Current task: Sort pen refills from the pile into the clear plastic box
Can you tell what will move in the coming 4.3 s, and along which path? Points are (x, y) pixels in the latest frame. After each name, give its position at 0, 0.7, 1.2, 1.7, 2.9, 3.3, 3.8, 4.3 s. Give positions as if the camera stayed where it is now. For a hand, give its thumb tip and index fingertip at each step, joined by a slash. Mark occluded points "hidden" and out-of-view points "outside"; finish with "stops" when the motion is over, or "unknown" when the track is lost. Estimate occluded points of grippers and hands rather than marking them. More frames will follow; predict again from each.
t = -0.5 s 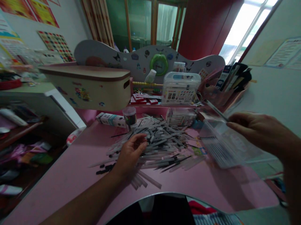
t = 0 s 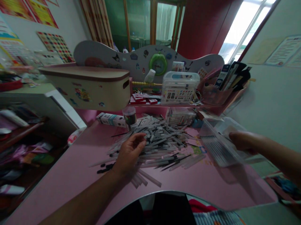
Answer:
frosted pen barrel: hidden hidden hidden hidden (178, 169) (179, 173) (206, 187) (206, 187)
left hand: (146, 142)/(146, 136) (143, 139)/(143, 135) (143, 147)/(147, 145) (139, 149)/(146, 146) (142, 145)/(148, 141) (143, 147)/(149, 142) stops

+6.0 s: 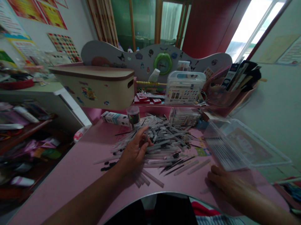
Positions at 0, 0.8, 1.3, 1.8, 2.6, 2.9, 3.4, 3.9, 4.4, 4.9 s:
frosted pen barrel: (206, 190) (184, 170) (181, 165) hidden hidden hidden hidden hidden hidden hidden
translucent gray pen: hidden (143, 138) (144, 137) (137, 140) (137, 142) (138, 143) (138, 143) (143, 155) (157, 148) (159, 148)
left hand: (147, 144)/(149, 128) (146, 142)/(146, 129) (146, 141)/(145, 128) (138, 134)/(133, 124) (138, 133)/(133, 124) (138, 133)/(134, 124) (140, 135)/(136, 125) (149, 142)/(150, 132) (156, 153)/(162, 146) (155, 155)/(163, 148)
right hand: (211, 179)/(210, 185) (198, 166)/(195, 163) (192, 160)/(189, 159) (175, 144)/(173, 145) (177, 152)/(176, 155) (177, 152)/(177, 153) (176, 154)/(175, 153) (176, 147)/(175, 148) (168, 144)/(168, 143) (165, 150)/(163, 147)

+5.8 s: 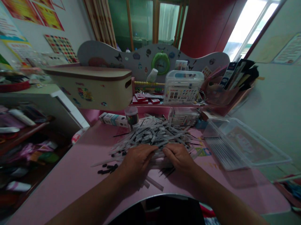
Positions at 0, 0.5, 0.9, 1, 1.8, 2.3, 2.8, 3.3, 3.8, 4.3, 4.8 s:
translucent gray pen: (157, 148) (158, 149) (158, 149) (158, 149) (159, 148) (159, 148) (127, 128) (124, 130) (131, 133) (138, 138) (142, 140)
thin pen refill: hidden hidden hidden hidden hidden hidden hidden hidden (170, 143) (158, 142) hidden
left hand: (153, 154)/(159, 149) (155, 156)/(160, 151) (155, 155)/(160, 150) (155, 155)/(160, 150) (157, 157)/(161, 152) (155, 155)/(160, 150) (132, 129)/(132, 129) (135, 131)/(130, 129) (137, 132)/(138, 133) (143, 136)/(142, 136) (149, 139)/(147, 139)
right hand: (164, 150)/(168, 159) (163, 151)/(164, 154) (163, 151)/(164, 154) (163, 153)/(162, 152) (163, 150)/(165, 156) (163, 150)/(162, 153) (176, 135)/(175, 133) (178, 143)/(174, 143) (170, 144)/(170, 144) (164, 143)/(168, 143) (160, 148)/(160, 147)

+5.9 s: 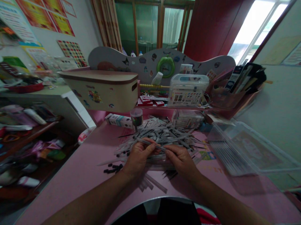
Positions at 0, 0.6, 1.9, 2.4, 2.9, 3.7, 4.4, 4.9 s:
translucent gray pen: (150, 144) (155, 148) hidden hidden hidden hidden hidden hidden
left hand: (158, 144)/(155, 144) (160, 150)/(158, 146) (151, 144)/(150, 137) (145, 137)/(144, 133) (140, 134)/(140, 130) (151, 152)/(155, 152) (147, 157)/(149, 157) (147, 148)/(148, 148)
right hand: (165, 151)/(159, 155) (166, 157)/(162, 158) (234, 133)/(243, 137) (179, 150)/(175, 152) (159, 157)/(158, 156) (160, 153)/(160, 156) (188, 130)/(187, 127) (189, 123)/(189, 123)

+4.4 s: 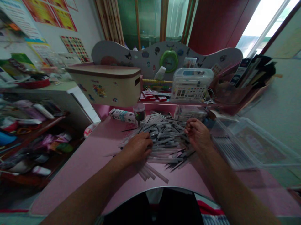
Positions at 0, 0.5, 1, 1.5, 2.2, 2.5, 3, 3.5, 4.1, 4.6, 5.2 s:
translucent gray pen: hidden hidden hidden (153, 134) (146, 128) (145, 128) (150, 135) (142, 126) (129, 125) (129, 123) (150, 132)
left hand: (149, 150)/(152, 150) (149, 141)/(150, 141) (153, 139)/(157, 134) (152, 139)/(156, 135) (152, 134)/(140, 114) (152, 135)/(142, 116) (153, 138)/(159, 133) (146, 129)/(148, 126) (130, 119)/(133, 119) (131, 118)/(135, 118) (149, 136)/(155, 134)
right hand: (190, 124)/(190, 122) (191, 118)/(192, 117) (194, 116)/(195, 117) (188, 121)/(192, 118) (165, 138)/(160, 134) (159, 139)/(159, 133) (163, 135)/(165, 130) (167, 141)/(165, 136) (158, 146)/(155, 144) (126, 163)/(128, 164) (159, 138)/(160, 137)

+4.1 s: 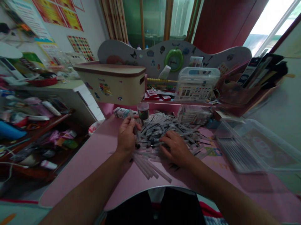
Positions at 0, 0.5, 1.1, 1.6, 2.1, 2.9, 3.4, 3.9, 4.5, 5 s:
translucent gray pen: (134, 124) (133, 121) (154, 131) (164, 141) (165, 139) (165, 141) (158, 142) (157, 141) (154, 140) (147, 133)
left hand: (135, 118)/(137, 117) (136, 116)/(140, 117) (153, 135)/(159, 133) (161, 145)/(165, 140) (161, 144)/(165, 140) (162, 147)/(165, 142) (154, 143)/(158, 142) (153, 141)/(156, 140) (153, 141)/(156, 140) (148, 136)/(151, 134)
right hand: (162, 145)/(159, 143) (130, 161)/(132, 161) (163, 137)/(164, 136) (172, 137)/(170, 137) (172, 139)/(168, 137) (171, 143)/(170, 142) (174, 134)/(178, 146) (173, 135)/(176, 147) (172, 138)/(174, 144) (173, 134)/(170, 145)

